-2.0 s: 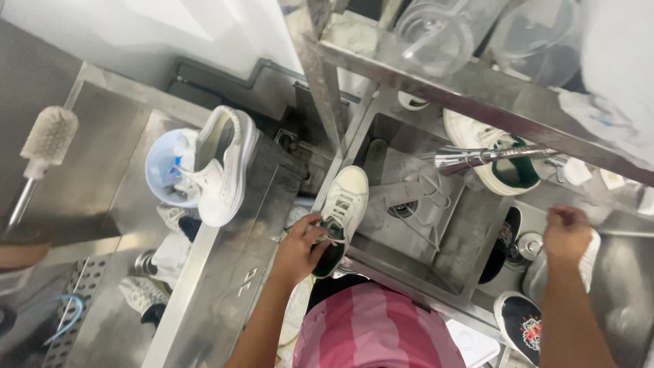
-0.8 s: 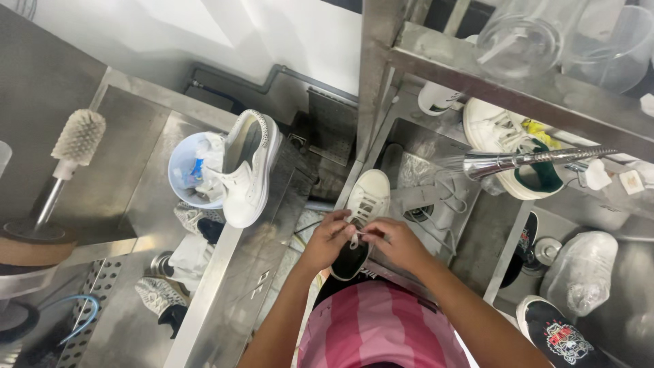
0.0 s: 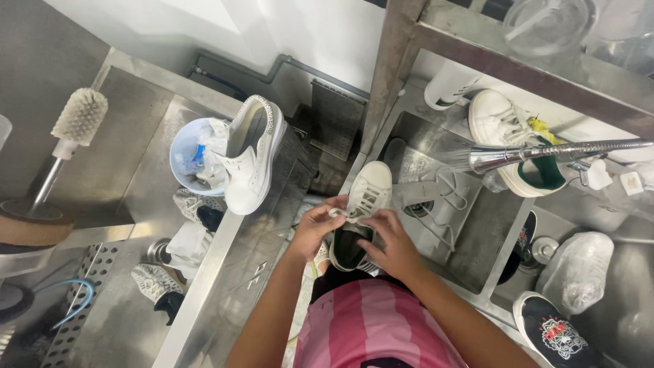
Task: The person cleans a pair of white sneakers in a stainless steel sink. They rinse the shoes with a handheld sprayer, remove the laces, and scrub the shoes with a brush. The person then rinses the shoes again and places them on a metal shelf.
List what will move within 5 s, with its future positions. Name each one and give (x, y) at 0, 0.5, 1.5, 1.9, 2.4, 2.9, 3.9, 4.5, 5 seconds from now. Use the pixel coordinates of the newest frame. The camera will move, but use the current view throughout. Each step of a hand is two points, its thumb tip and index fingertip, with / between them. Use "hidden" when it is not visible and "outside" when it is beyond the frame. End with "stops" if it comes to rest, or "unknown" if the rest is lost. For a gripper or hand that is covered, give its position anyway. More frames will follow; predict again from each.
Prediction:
white sneaker with green lining: (363, 213) (364, 214) (364, 207) (364, 213) (373, 230) (363, 228) (365, 224) (339, 218) (339, 218)
white sneaker wrapped in plastic: (576, 271) (576, 271) (576, 271) (576, 271) (576, 271) (576, 271) (576, 271) (588, 267) (605, 272)
left hand: (342, 219)/(342, 212) (313, 207)/(301, 201) (357, 242)/(358, 225) (326, 257)/(329, 240) (342, 206)/(352, 201) (367, 238)/(352, 225) (373, 243)/(368, 232) (476, 261)/(479, 254) (519, 256)/(511, 250)
right hand: (363, 244)/(368, 228) (392, 230)/(394, 229) (400, 234)/(397, 207) (385, 190)/(387, 169) (554, 196)/(573, 190) (582, 182)/(577, 175) (611, 155)/(622, 140) (547, 268)/(602, 273) (565, 275)/(595, 284)

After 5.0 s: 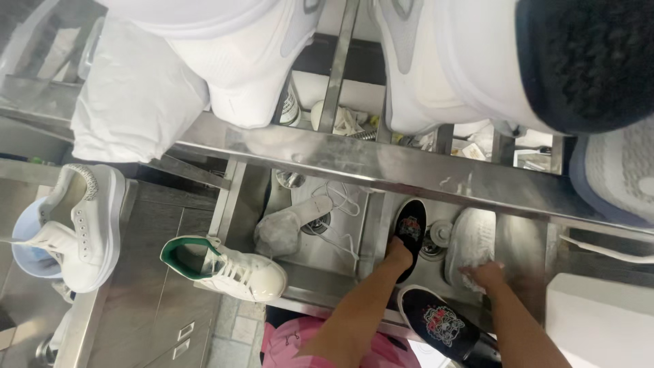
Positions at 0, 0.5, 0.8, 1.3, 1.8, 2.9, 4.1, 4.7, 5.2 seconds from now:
black slip-on shoe with tiger embroidery: (408, 235) (418, 231) (419, 245) (313, 249) (273, 225) (279, 224) stops
black slip-on shoe with tiger embroidery: (450, 327) (450, 327) (450, 327) (450, 327) (450, 327) (450, 327) (386, 327) (307, 223) (309, 234)
white sneaker wrapped in plastic: (472, 247) (474, 243) (466, 250) (449, 282) (328, 244) (331, 225) stops
chrome sprayer faucet with flexible hose: (290, 178) (290, 178) (290, 178) (290, 178) (290, 178) (445, 267) (499, 245) stops
left hand: (410, 250)/(405, 246) (413, 240)/(411, 231) (400, 249)/(407, 240) (302, 257)/(304, 243) (281, 226)/(278, 224) (431, 283)/(448, 257) (386, 360)/(369, 322) (324, 237)/(290, 236) (349, 241)/(332, 228)
right hand: (454, 255)/(486, 254) (463, 255)/(467, 257) (473, 258)/(472, 266) (475, 298)/(481, 289) (338, 255)/(351, 247) (441, 219)/(432, 210) (480, 252)/(497, 235) (469, 286)/(477, 269) (535, 250)/(511, 246)

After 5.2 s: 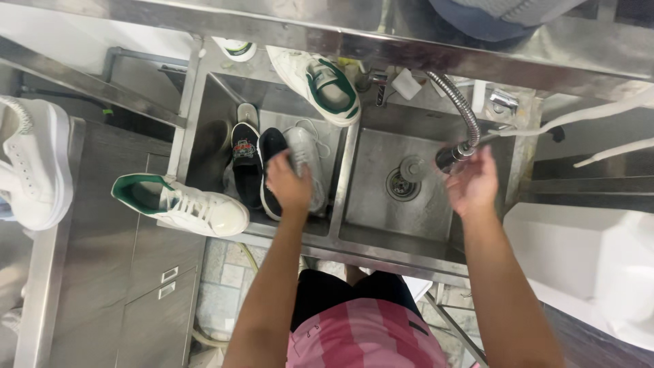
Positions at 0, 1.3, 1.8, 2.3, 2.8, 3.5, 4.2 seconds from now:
chrome sprayer faucet with flexible hose: (452, 156) (465, 157) (415, 189) (425, 139) (369, 190) (482, 153) (454, 137)
left hand: (306, 167)/(288, 156) (385, 216)/(383, 215) (396, 221)/(395, 213) (363, 227)/(364, 221) (346, 234)/(349, 225) (433, 186)/(426, 161) (437, 126)/(441, 115)
right hand: (482, 153)/(460, 153) (455, 171)/(456, 167) (409, 203)/(408, 197) (412, 144)/(419, 128) (359, 192)/(355, 185) (466, 165)/(486, 147) (440, 152)/(459, 118)

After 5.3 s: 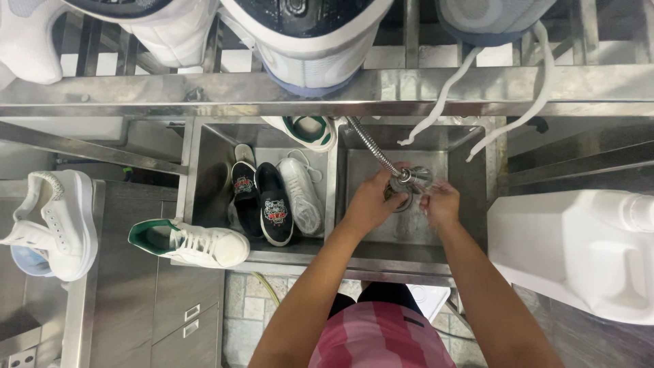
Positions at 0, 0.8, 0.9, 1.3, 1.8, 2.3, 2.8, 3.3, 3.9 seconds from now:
chrome sprayer faucet with flexible hose: (402, 182) (420, 153) (410, 150) (368, 210) (439, 164) (415, 153) (370, 214) (415, 184) (387, 201)
round metal drain stopper: (421, 178) (421, 178) (421, 178) (421, 178) (421, 178) (421, 178) (421, 178) (421, 178) (407, 183)
left hand: (402, 198)/(404, 170) (325, 259)/(324, 251) (326, 259)/(326, 251) (344, 244)/(342, 235) (350, 247)/(349, 238) (336, 252)/(335, 242) (335, 248)/(329, 228) (371, 226)/(367, 204) (382, 204)/(381, 182)
right hand: (431, 188)/(428, 181) (410, 156)/(407, 136) (395, 153)/(399, 134) (365, 208)/(366, 199) (434, 178)/(436, 159) (404, 162)/(411, 147) (358, 226)/(361, 210) (405, 196)/(407, 176) (393, 206)/(393, 186)

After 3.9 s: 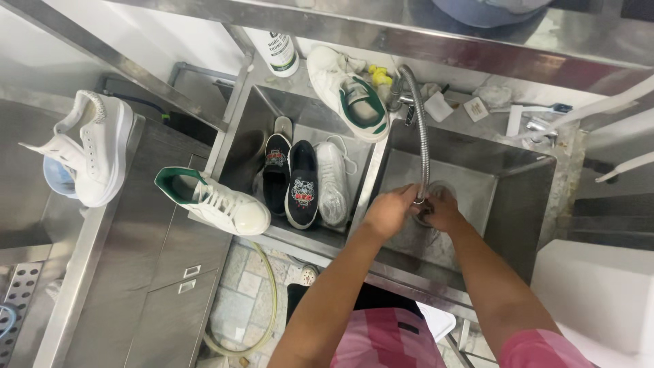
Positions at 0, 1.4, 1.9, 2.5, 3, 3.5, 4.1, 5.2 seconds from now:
white sneaker with green lining: (214, 201) (214, 201) (214, 201) (199, 194) (201, 197) (196, 174) (198, 181) (198, 181)
white sneaker wrapped in plastic: (332, 182) (332, 182) (332, 182) (332, 182) (332, 182) (328, 160) (318, 149) (279, 220)
chrome sprayer faucet with flexible hose: (421, 208) (403, 203) (393, 200) (391, 189) stops
left hand: (417, 210)/(423, 186) (400, 209)/(408, 188) (371, 213)/(375, 186) (172, 204)/(164, 191) (167, 211)/(160, 207) (186, 187)/(175, 184) (135, 193)/(131, 185) (275, 249)/(278, 233)
right hand: (421, 214)/(426, 193) (413, 229)/(423, 198) (410, 208)/(406, 201) (394, 202)/(398, 206) (315, 203)/(320, 204) (317, 188)/(338, 167) (312, 159)/(336, 142) (309, 246)/(304, 200)

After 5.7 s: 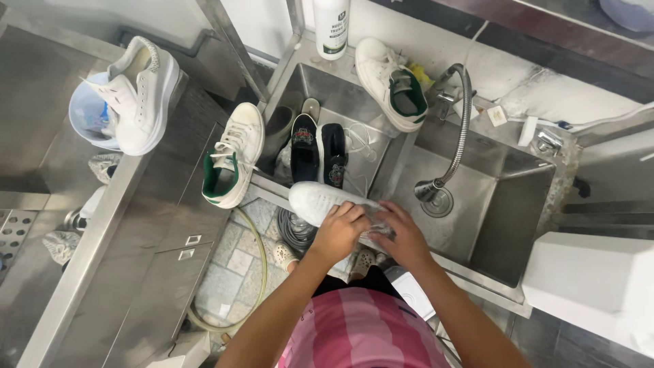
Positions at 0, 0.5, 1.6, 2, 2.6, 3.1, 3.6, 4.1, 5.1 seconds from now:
white sneaker wrapped in plastic: (337, 210) (330, 212) (330, 209) (332, 218) (332, 210) (324, 215) (333, 221) (330, 220) (339, 226)
left hand: (359, 231)/(367, 227) (358, 242)/(363, 237) (321, 201)/(327, 206) (303, 202)/(309, 208) (354, 213)/(362, 206) (350, 200)/(354, 195) (344, 191)/(346, 189) (364, 222)/(365, 208) (354, 194)/(351, 192)
right hand: (371, 238)/(376, 213) (369, 244)/(370, 225) (366, 232)/(379, 229) (363, 238)/(378, 235) (360, 229)/(383, 214) (369, 232)/(368, 225) (374, 236)/(385, 251) (386, 236)/(388, 227) (379, 231)/(395, 224)

